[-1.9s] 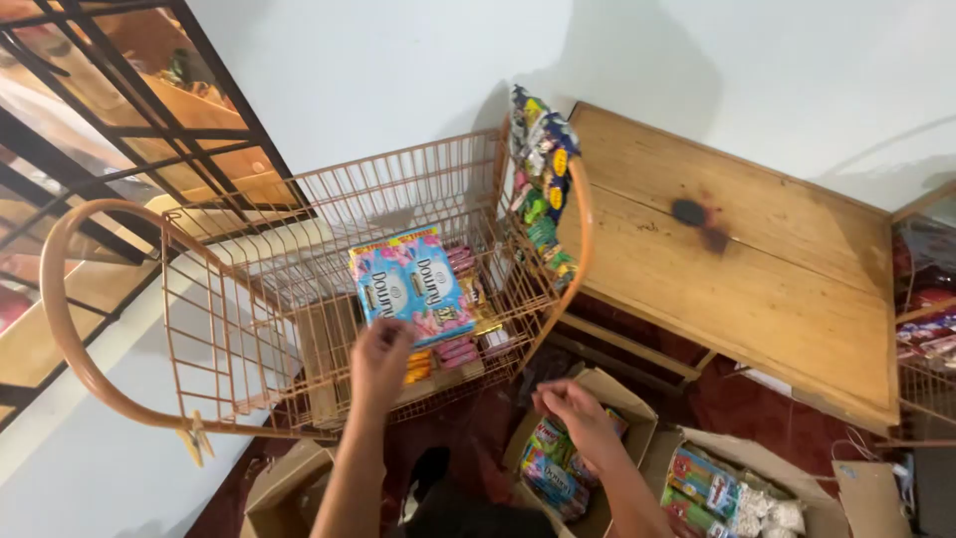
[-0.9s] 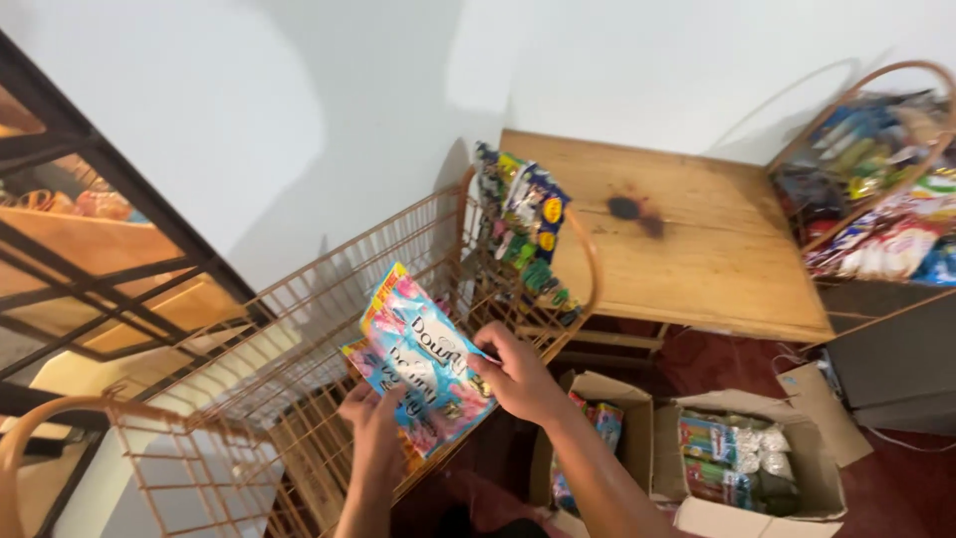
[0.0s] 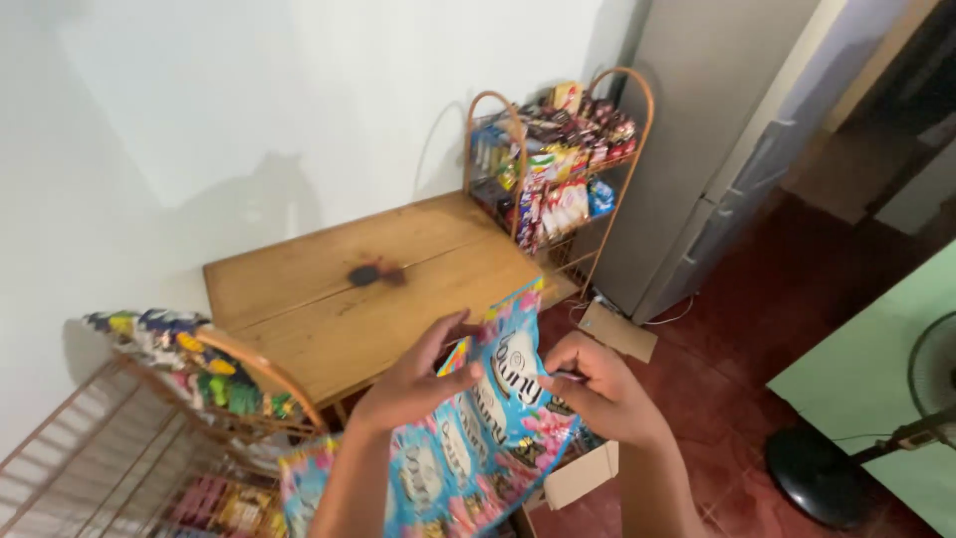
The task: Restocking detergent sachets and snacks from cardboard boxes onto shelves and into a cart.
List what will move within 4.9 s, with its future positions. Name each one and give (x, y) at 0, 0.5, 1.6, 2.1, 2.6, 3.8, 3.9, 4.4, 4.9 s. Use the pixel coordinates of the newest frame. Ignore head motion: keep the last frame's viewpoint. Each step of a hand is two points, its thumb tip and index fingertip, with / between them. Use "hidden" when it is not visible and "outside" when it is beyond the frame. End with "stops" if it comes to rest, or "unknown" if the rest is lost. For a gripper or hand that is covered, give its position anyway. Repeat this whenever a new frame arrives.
blue Downy sachet strip: (456, 436) (611, 402) (554, 342) (514, 323) (510, 338) (524, 344) (523, 347) (522, 361) (530, 359)
left hand: (479, 371)/(466, 314) (544, 360)/(549, 347) (533, 328)/(511, 287) (487, 320)/(472, 295) (477, 331)/(462, 308) (523, 326)/(525, 325) (521, 328)/(524, 325) (511, 334)/(516, 327) (538, 334)/(531, 332)
right hand: (546, 384)/(555, 375) (629, 376)/(631, 358) (651, 365)/(622, 359) (586, 347)/(588, 337) (577, 337)/(579, 331) (558, 360)/(561, 340) (561, 354)/(566, 338) (558, 357)/(563, 348) (563, 348)/(560, 344)

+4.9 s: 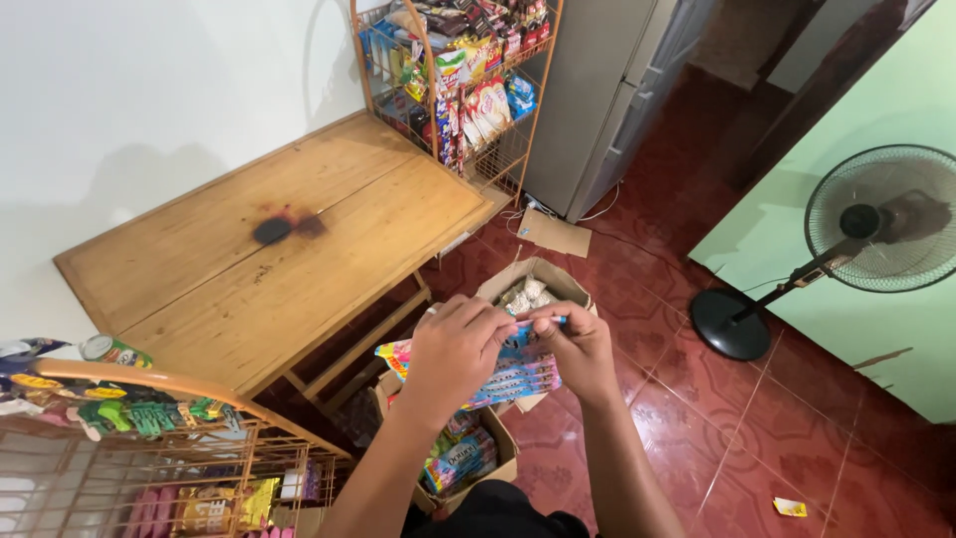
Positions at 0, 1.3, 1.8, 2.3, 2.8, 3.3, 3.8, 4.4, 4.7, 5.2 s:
blue Downy sachet strip: (511, 366) (507, 354) (513, 361) (573, 357) (581, 372) (556, 349) (514, 355) (501, 361) (512, 344) (471, 378)
left hand: (514, 329)/(506, 329) (450, 332)/(446, 320) (418, 334)/(415, 329) (482, 364)/(486, 307) (513, 351)/(513, 342) (503, 348)/(501, 327) (449, 328)/(454, 328) (469, 367)/(465, 338) (471, 341)/(474, 332) (483, 358)/(475, 349)
right hand: (537, 321)/(533, 316) (575, 296)/(562, 301) (593, 290)/(580, 295) (672, 300)/(658, 303) (683, 306)/(667, 308) (652, 299)/(637, 301) (611, 301)/(598, 301) (584, 301)/(575, 305) (588, 311)/(588, 297) (509, 363)/(504, 347)

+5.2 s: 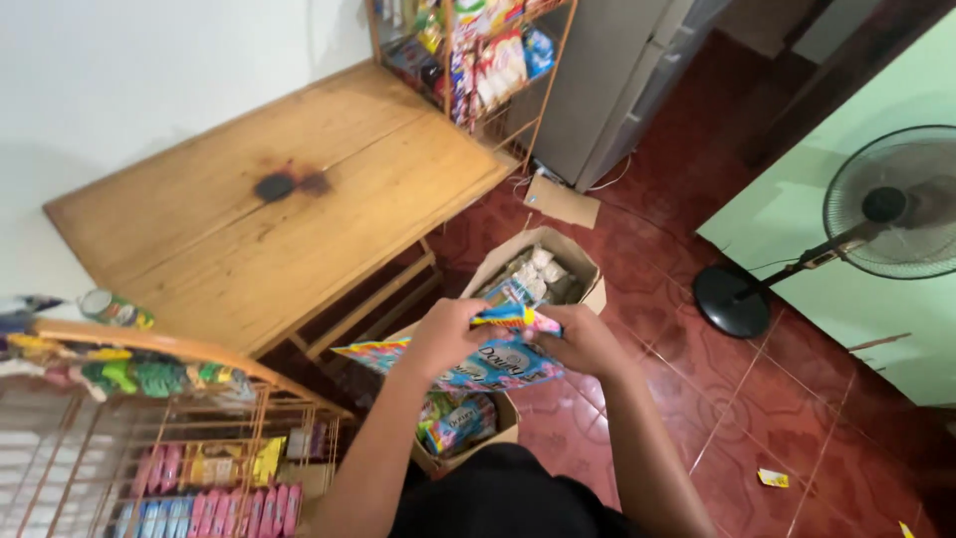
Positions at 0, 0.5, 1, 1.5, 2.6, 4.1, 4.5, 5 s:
blue Downy sachet strip: (490, 356) (527, 362) (511, 348) (517, 345) (477, 357) (519, 324) (500, 343) (508, 305)
left hand: (503, 336)/(494, 326) (500, 365)/(506, 362) (510, 324)/(506, 316) (538, 333)/(532, 335) (453, 303)/(457, 313) (487, 329)/(498, 311) (475, 326)/(487, 307) (482, 302)/(487, 304)
right hand: (530, 342)/(525, 325) (538, 341)/(533, 322) (567, 337)/(549, 307) (519, 363)/(525, 317) (547, 305)/(525, 304) (553, 304)/(544, 305) (550, 306)/(536, 311) (595, 276)/(583, 266)

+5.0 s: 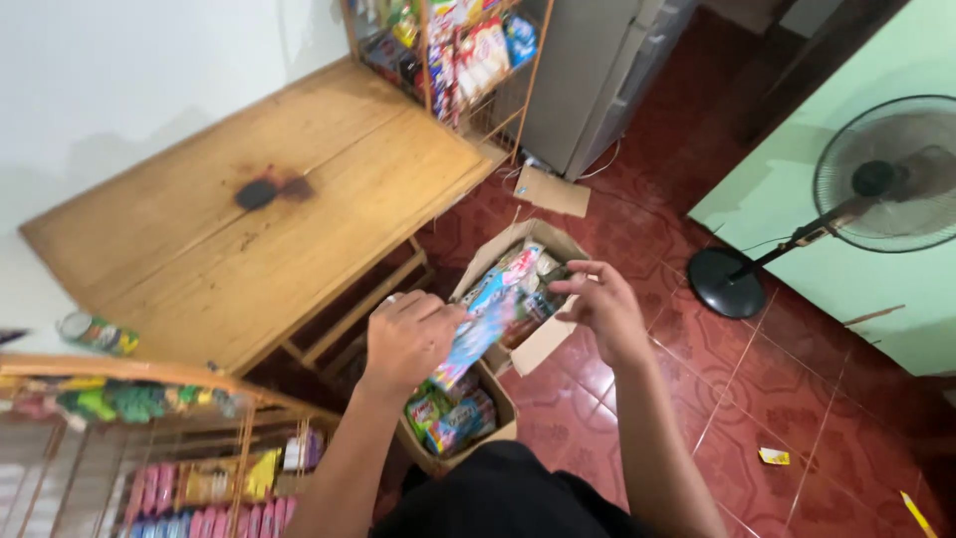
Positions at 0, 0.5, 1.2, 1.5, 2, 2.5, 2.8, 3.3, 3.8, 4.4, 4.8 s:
blue Downy sachet strip: (485, 318) (397, 341) (439, 344) (444, 374) (483, 370) (474, 371) (470, 386) (469, 375) (470, 370) (462, 358) (467, 349)
left hand: (459, 316)/(464, 319) (370, 284)/(388, 292) (388, 322)/(372, 319) (397, 354)/(407, 331) (455, 352)/(445, 329) (480, 368)/(471, 341) (469, 373)/(473, 334) (460, 359)/(457, 339) (463, 385)/(457, 328) (436, 383)/(427, 356) (399, 337)/(411, 313)
right hand: (578, 278)/(566, 267) (441, 334)/(429, 304) (471, 327)/(466, 327) (488, 373)/(474, 344) (505, 309)/(491, 317) (488, 347)/(475, 331) (507, 365)/(482, 348) (504, 341)/(498, 349) (519, 337)/(512, 348) (506, 323)/(505, 327) (527, 301)/(522, 307)

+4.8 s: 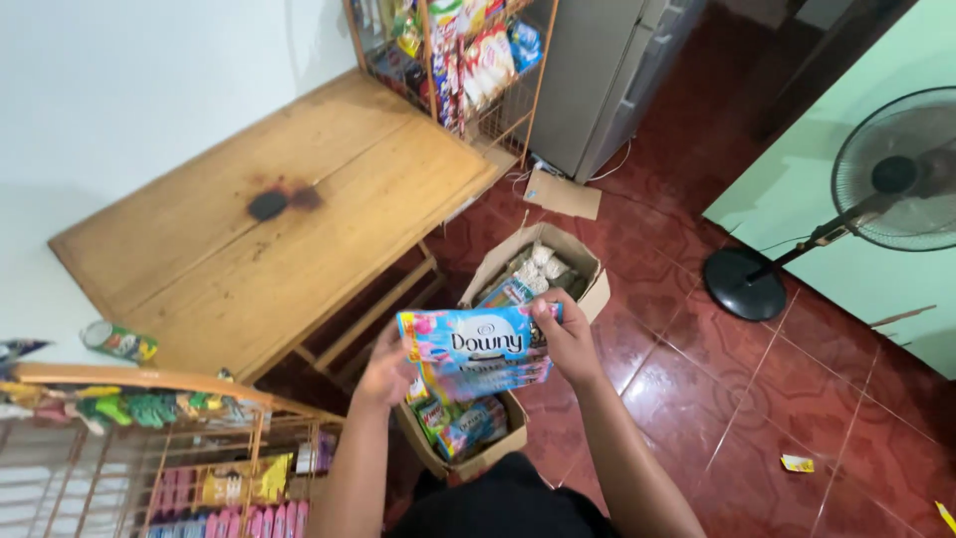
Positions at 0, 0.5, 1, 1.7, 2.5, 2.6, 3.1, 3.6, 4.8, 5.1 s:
blue Downy sachet strip: (478, 351) (511, 334) (496, 328) (480, 331) (477, 405) (476, 404) (480, 411) (488, 416) (509, 378) (509, 365)
left hand: (411, 340)/(422, 316) (462, 319)/(463, 311) (457, 308)/(456, 296) (431, 338)/(423, 323) (482, 393)/(513, 366) (481, 394)/(511, 371) (489, 412)/(516, 363) (491, 419)/(524, 399) (493, 377)/(470, 360) (481, 367)/(469, 351)
right hand: (538, 304)/(533, 309) (580, 294)/(571, 299) (560, 303)/(560, 290) (528, 303)/(536, 299) (538, 373)/(533, 346) (536, 366)/(535, 354) (521, 359)/(524, 357) (516, 351)/(517, 353) (563, 326)/(586, 330) (571, 321)/(591, 332)

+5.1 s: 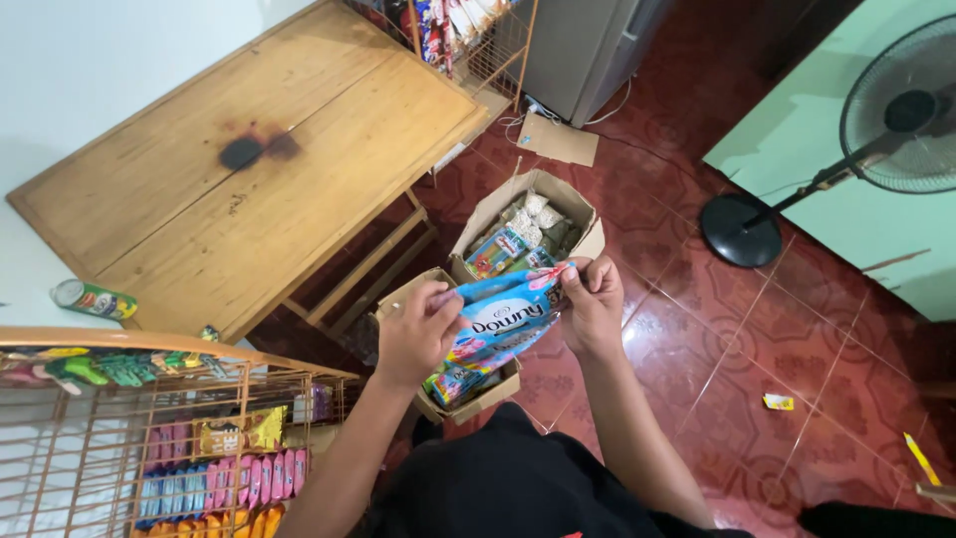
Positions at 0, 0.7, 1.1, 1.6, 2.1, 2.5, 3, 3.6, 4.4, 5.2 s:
blue Downy sachet strip: (502, 317) (508, 309) (495, 328) (511, 308) (522, 327) (549, 316) (537, 317) (546, 324) (527, 296) (497, 325)
left hand: (473, 319)/(460, 303) (457, 323)/(471, 324) (463, 322)/(466, 316) (454, 322)/(434, 309) (495, 302)/(498, 291) (503, 323)/(506, 303) (493, 298)/(494, 292) (494, 324)/(476, 318) (484, 310)/(483, 285) (489, 312)/(506, 267)
right hand: (567, 270)/(588, 281) (555, 298)/(571, 261) (556, 300)/(561, 289) (589, 293)/(585, 292) (606, 305)/(601, 296) (612, 304)/(605, 296) (593, 319)/(597, 308) (611, 294)/(604, 292) (597, 253)/(602, 247) (525, 324)/(511, 286)

